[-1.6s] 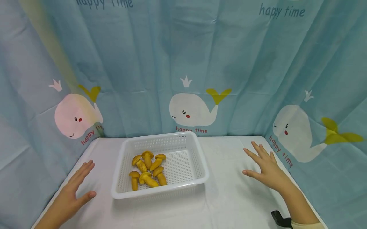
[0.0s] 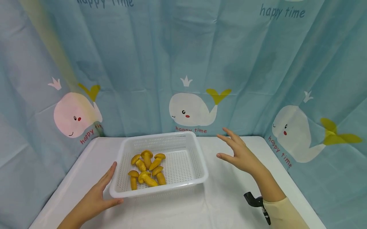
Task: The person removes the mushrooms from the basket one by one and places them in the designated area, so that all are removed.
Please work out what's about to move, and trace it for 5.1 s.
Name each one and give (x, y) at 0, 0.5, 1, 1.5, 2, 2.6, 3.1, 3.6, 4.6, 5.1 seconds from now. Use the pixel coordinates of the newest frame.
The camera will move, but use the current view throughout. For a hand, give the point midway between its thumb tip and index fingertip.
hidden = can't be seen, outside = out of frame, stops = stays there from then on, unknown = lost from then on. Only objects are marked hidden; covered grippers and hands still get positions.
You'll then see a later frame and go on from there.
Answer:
yellow toy mushroom: (157, 161) (157, 161) (157, 161) (157, 161) (157, 161) (157, 161) (157, 161) (156, 159) (161, 158) (156, 151)
right hand: (214, 147) (196, 140) (175, 130) (156, 127) (148, 133) (150, 144) (154, 153) (155, 155) (156, 155) (152, 148)

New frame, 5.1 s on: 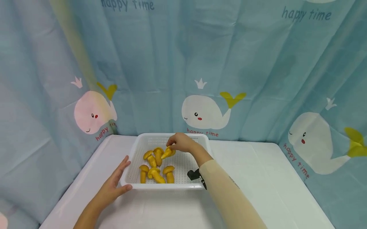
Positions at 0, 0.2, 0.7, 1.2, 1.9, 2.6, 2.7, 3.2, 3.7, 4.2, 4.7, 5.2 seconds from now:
yellow toy mushroom: (169, 152) (166, 148) (173, 147) (193, 155) (211, 159) (221, 155) (222, 155) (222, 161) (220, 165) (221, 168) stops
right hand: (163, 149) (161, 144) (170, 140) (190, 147) (211, 152) (222, 149) (222, 149) (221, 155) (218, 159) (219, 162) (220, 161) (222, 147)

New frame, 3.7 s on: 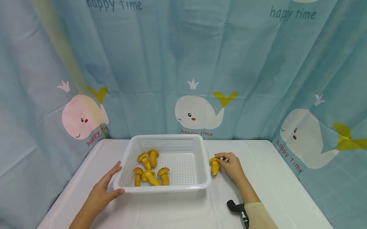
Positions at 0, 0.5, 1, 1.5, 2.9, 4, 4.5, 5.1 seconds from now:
right hand: (213, 159) (214, 161) (215, 161) (216, 147) (170, 128) (147, 145) (150, 150) (152, 153)

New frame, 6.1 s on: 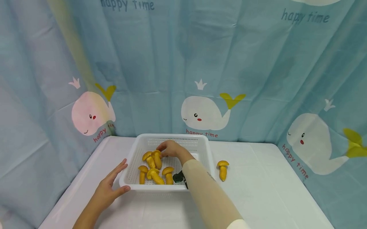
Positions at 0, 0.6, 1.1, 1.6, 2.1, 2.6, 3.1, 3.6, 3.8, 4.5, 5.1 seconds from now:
yellow toy mushroom: (157, 158) (156, 156) (157, 151) (158, 148) (164, 153) (174, 162) (200, 167) (220, 167) (226, 165) (240, 159) (244, 164)
right hand: (154, 154) (152, 150) (153, 145) (156, 141) (162, 146) (174, 155) (201, 161) (221, 161) (227, 160) (241, 154) (244, 158)

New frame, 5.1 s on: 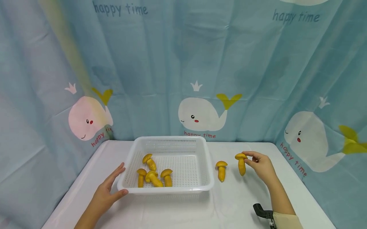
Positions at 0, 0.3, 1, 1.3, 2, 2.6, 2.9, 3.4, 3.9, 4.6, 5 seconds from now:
yellow toy mushroom: (241, 163) (241, 166) (240, 170) stops
right hand: (242, 157) (240, 160) (239, 164) (239, 165) (240, 165) (240, 165) (241, 164) (239, 158) (229, 151) (212, 138) (200, 134)

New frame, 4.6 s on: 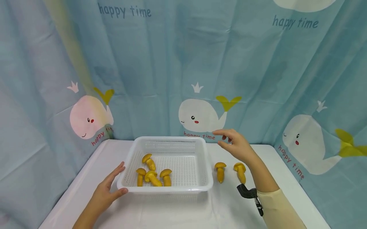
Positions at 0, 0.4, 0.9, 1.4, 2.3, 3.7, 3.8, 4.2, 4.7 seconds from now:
yellow toy mushroom: (149, 162) (149, 162) (149, 162) (149, 162) (149, 162) (150, 163) (150, 163) (150, 163) (147, 154)
right hand: (212, 139) (200, 135) (183, 132) (161, 134) (141, 149) (143, 160) (143, 160) (144, 160) (141, 149)

